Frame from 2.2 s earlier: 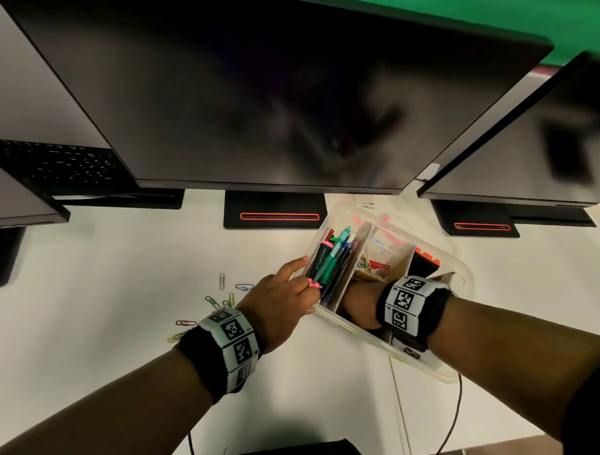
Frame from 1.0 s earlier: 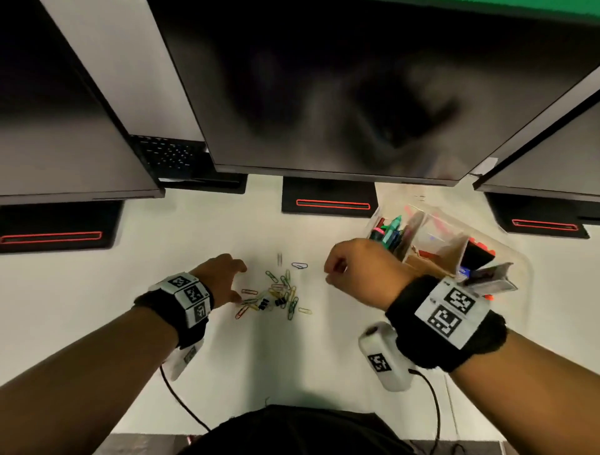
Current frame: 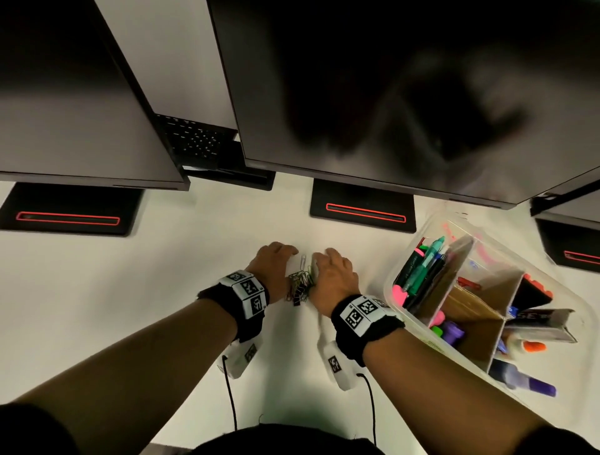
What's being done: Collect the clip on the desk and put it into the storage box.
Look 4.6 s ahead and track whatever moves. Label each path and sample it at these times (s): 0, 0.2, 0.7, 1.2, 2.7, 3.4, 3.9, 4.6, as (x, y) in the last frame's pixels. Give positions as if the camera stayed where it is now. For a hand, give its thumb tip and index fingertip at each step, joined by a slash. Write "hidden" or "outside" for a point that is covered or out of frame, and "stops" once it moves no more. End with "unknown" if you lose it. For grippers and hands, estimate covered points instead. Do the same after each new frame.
bunch of colored paper clips and binder clips: (300, 283) (300, 287) (299, 295) (306, 295) (492, 275) (469, 284) stops
small bunch of colored paper clips: hidden hidden hidden hidden hidden (319, 302) (306, 292) hidden
left hand: (293, 276)/(295, 245) (294, 287)/(303, 256) (302, 318)/(296, 274) (302, 295)/(303, 291) (491, 284)/(493, 266) (318, 256)/(327, 252) (301, 308)/(300, 265) (275, 268)/(287, 261)
right hand: (316, 285)/(315, 255) (305, 295)/(304, 261) (299, 313)/(308, 270) (312, 293)/(310, 291) (500, 283)/(512, 282) (376, 265)/(362, 268) (310, 323)/(328, 287) (300, 298)/(286, 288)

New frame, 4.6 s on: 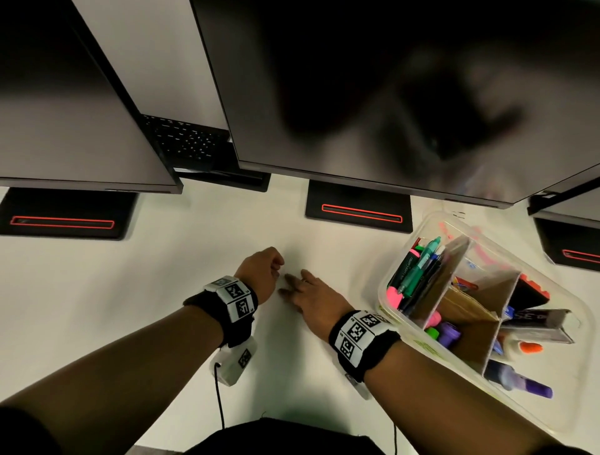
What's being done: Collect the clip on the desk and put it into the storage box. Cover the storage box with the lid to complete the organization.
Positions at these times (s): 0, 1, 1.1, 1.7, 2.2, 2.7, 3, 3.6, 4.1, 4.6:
clear plastic storage box with stationery: (484, 313) (484, 313) (484, 313) (484, 313) (482, 314) (414, 293) (358, 272) (343, 281) stops
clear lid with pink handle: outside outside outside outside outside outside outside (558, 304) outside (408, 393)
small bunch of colored paper clips: hidden (348, 318) (360, 319) (500, 277) hidden hidden hidden hidden hidden hidden
left hand: (270, 270)/(282, 264) (299, 304)/(304, 293) (297, 301)/(304, 301) (438, 261)/(448, 263) (406, 274)/(432, 256) (326, 278)/(362, 237) (259, 276)/(290, 228) (250, 278)/(285, 230) (262, 271)/(282, 223) (266, 204)/(276, 198)
right hand: (295, 300)/(281, 290) (348, 323)/(340, 325) (356, 321)/(349, 323) (498, 275)/(499, 276) outside/(598, 305) (520, 332)/(506, 320) (456, 287)/(448, 271) (476, 309)/(473, 292) outside (471, 199)/(459, 178)

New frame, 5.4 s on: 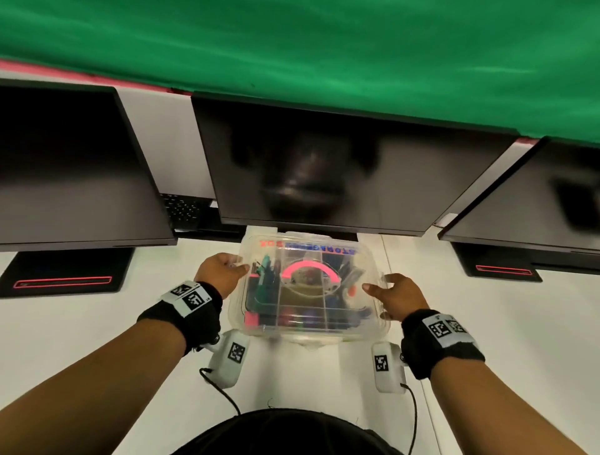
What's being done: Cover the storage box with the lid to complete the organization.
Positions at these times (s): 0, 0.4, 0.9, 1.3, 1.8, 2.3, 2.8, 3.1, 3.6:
clear lid with pink handle: (309, 284) (307, 279) (309, 279) (311, 276) (311, 275) (312, 276) (325, 270) (326, 271) (321, 274)
left hand: (245, 263)/(239, 261) (245, 260)/(236, 249) (243, 263)/(235, 250) (245, 268)/(234, 259) (243, 273)/(229, 261) (241, 273)/(228, 255) (309, 266)/(310, 232) (310, 274)/(310, 234) (310, 275)/(312, 231)
right hand: (363, 284)/(383, 277) (376, 281)/(387, 275) (376, 281)/(381, 282) (375, 283)/(381, 282) (371, 295)/(379, 282) (370, 294)/(376, 284) (307, 353)/(307, 293) (302, 353)/(306, 303) (302, 359)/(307, 309)

